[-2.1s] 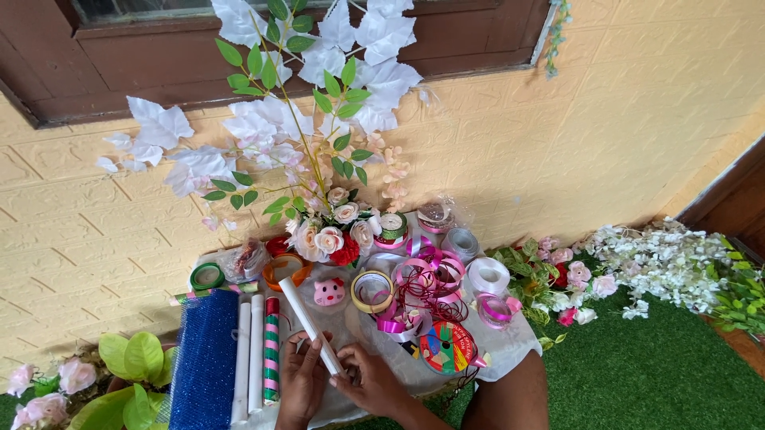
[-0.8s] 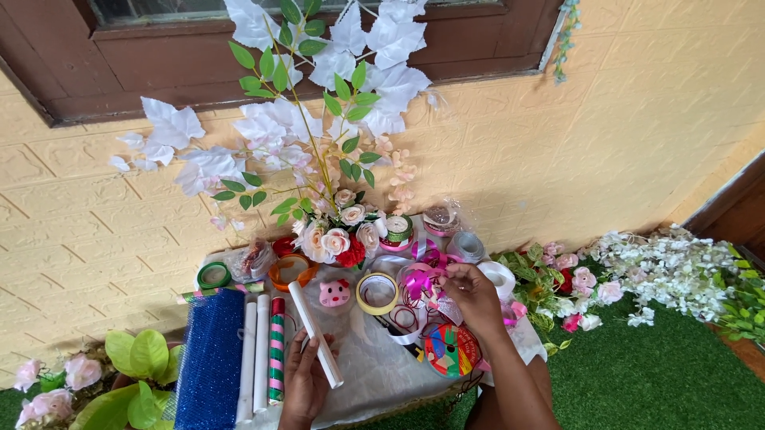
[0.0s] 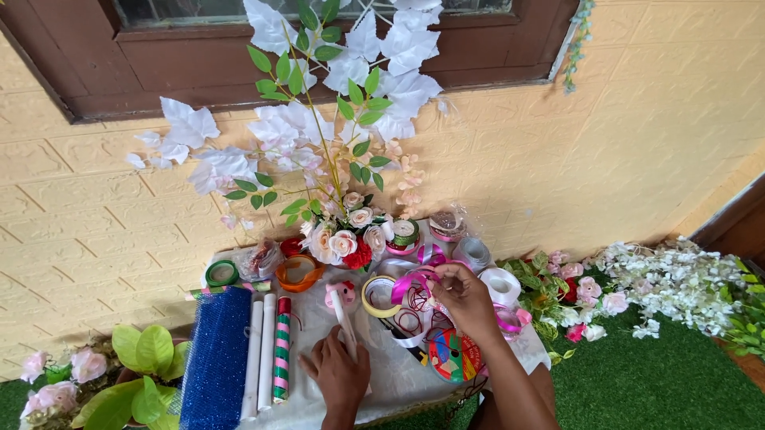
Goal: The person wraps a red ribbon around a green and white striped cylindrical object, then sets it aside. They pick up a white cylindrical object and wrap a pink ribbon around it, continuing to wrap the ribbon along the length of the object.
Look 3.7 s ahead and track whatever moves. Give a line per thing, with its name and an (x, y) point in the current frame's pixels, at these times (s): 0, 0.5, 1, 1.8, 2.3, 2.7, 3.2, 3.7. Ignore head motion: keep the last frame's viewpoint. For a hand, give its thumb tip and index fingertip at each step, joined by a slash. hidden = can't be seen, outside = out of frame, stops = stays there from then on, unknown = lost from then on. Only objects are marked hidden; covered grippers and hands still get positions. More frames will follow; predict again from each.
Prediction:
white paper tube: (349, 339) (301, 366) stops
bright pink ribbon strip: (412, 283) (407, 288) (413, 284) (421, 292) (436, 315) (436, 319) (396, 372) (369, 339)
left hand: (359, 346)/(340, 330) (400, 327)/(395, 315) (419, 315)/(418, 310) (418, 331)/(410, 315) (426, 331)/(425, 322) (416, 338)/(412, 309) (368, 347)/(400, 341) (288, 347)/(297, 317)
right hand: (431, 285)/(433, 274) (422, 290)/(423, 281) (424, 288)/(425, 278) (432, 304)/(435, 291) (441, 324)/(445, 313) (456, 345)/(461, 335) (423, 375)/(421, 363) (438, 355)/(433, 342)

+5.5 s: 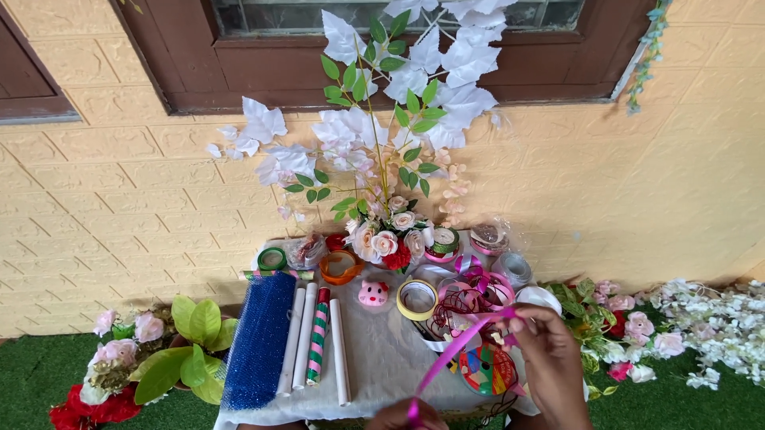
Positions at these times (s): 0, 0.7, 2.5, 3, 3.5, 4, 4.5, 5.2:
bright pink ribbon strip: (453, 349) (369, 336) (440, 362) (463, 376) (422, 372) (407, 366) (407, 399) (418, 385)
left hand: (434, 426)/(441, 426) (372, 334)/(383, 322) unknown
right hand: (512, 329)/(511, 319) (432, 358)/(424, 331) (448, 366)/(423, 347) (520, 308)/(499, 300) (522, 309)/(504, 299) (483, 322)/(480, 315) (404, 400)/(398, 380) (417, 398)/(413, 387)

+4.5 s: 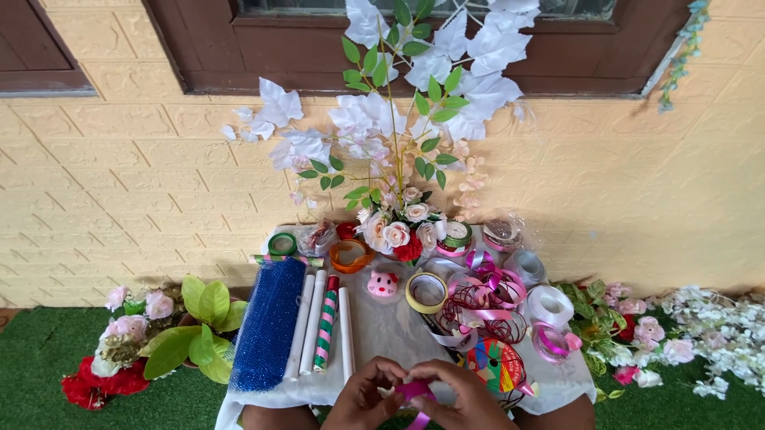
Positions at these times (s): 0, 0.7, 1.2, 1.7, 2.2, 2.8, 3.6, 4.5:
white paper tube: (347, 337) (343, 327) (385, 361) (398, 373) (398, 374) (400, 377) (398, 378) (391, 382)
bright pink ribbon strip: (415, 394) (426, 381) (425, 350) (408, 354) (408, 355) (409, 357) (408, 359) (401, 363)
left hand: (403, 395)/(406, 376) (355, 334)/(352, 305) (390, 368)/(379, 322) (406, 387)/(377, 338) (405, 384)/(385, 339) (404, 387)/(392, 338) (408, 388)/(396, 340) (394, 370)/(387, 337)
right hand: (412, 395)/(406, 375) (424, 393)/(420, 382) (440, 363)/(435, 358) (416, 367)/(407, 355) (415, 369)/(406, 357) (417, 369)/(408, 360) (415, 371)/(408, 366) (411, 373)/(414, 372)

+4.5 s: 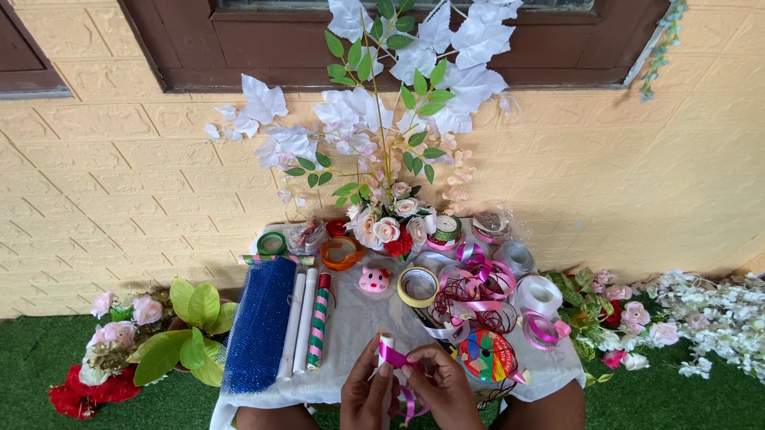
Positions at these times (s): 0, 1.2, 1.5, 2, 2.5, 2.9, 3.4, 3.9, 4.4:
white paper tube: (385, 376) (399, 395) (402, 396) (408, 410) (412, 411) (400, 385) (370, 362) (374, 377) (380, 380)
bright pink ribbon strip: (394, 357) (405, 406) (408, 408) (407, 414) (412, 415) (409, 400) (379, 344) stops
left hand: (388, 364)/(380, 332) (394, 400)/(401, 363) (397, 400)/(405, 364) (397, 414)/(412, 383) (403, 417)/(418, 387) (398, 392)/(410, 354) (372, 348)/(368, 312) (383, 363)/(371, 317) (378, 357)/(383, 339)
right hand: (405, 367)/(408, 365) (419, 364)/(408, 366) (417, 362)/(406, 368) (417, 385)/(411, 384) (421, 398)/(419, 392) (418, 369)/(415, 357) (385, 359)/(382, 351) (390, 350)/(390, 354) (388, 347)/(392, 352)

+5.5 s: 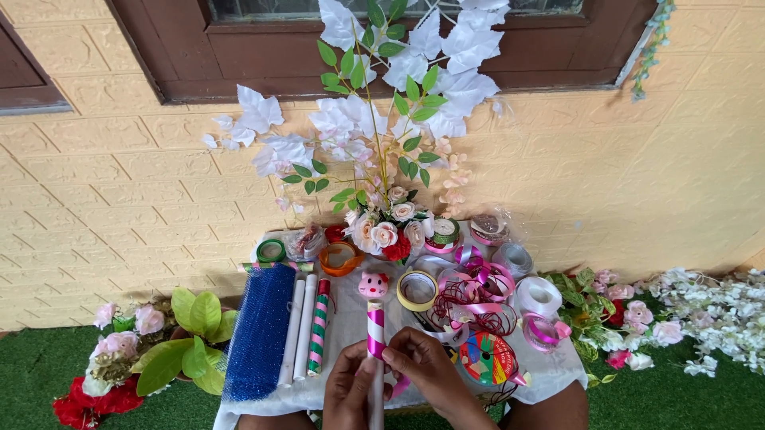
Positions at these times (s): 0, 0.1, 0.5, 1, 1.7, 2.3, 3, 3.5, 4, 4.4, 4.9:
white paper tube: (375, 375) (375, 373) (373, 365) (377, 359) (379, 351) (381, 339) (375, 329) (372, 328) (362, 323) stops
bright pink ribbon strip: (377, 348) (376, 347) (373, 344) (377, 340) (380, 329) (383, 317) (375, 321) (371, 321) (361, 320) stops
left hand: (373, 359)/(379, 347) (388, 369)/(377, 344) (374, 358)/(375, 344) (378, 359)/(379, 343) (391, 368)/(383, 343) (384, 361)/(384, 340) (372, 356)/(382, 340) (381, 360)/(383, 338) (360, 351)/(377, 345) (381, 362)/(369, 341) (368, 356)/(378, 345)

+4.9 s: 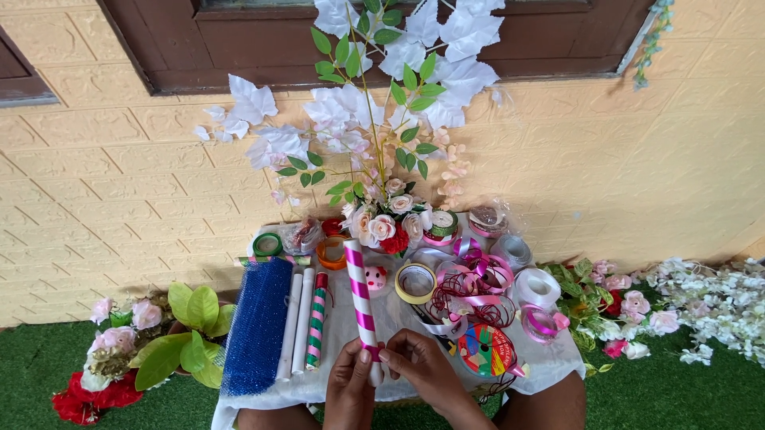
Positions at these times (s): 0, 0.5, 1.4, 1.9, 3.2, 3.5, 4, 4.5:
white paper tube: (363, 313) (355, 314) (348, 320) (342, 319) (347, 322) (338, 318) (327, 317) (329, 319)
bright pink ribbon strip: (363, 313) (355, 314) (345, 315) (341, 315) (345, 320) (338, 318) (328, 317) (330, 319)
left hand: (366, 350)/(376, 339) (365, 348)/(374, 329) (365, 348)/(372, 325) (355, 348)/(362, 334) (358, 346)/(361, 329) (351, 345)/(352, 322) stops
right hand: (379, 352)/(383, 359) (380, 352)/(385, 357) (378, 362)/(383, 364) (379, 359)/(383, 360) (381, 360)/(377, 360) (384, 369)/(377, 361) (387, 359)/(385, 368) (386, 358)/(385, 371)

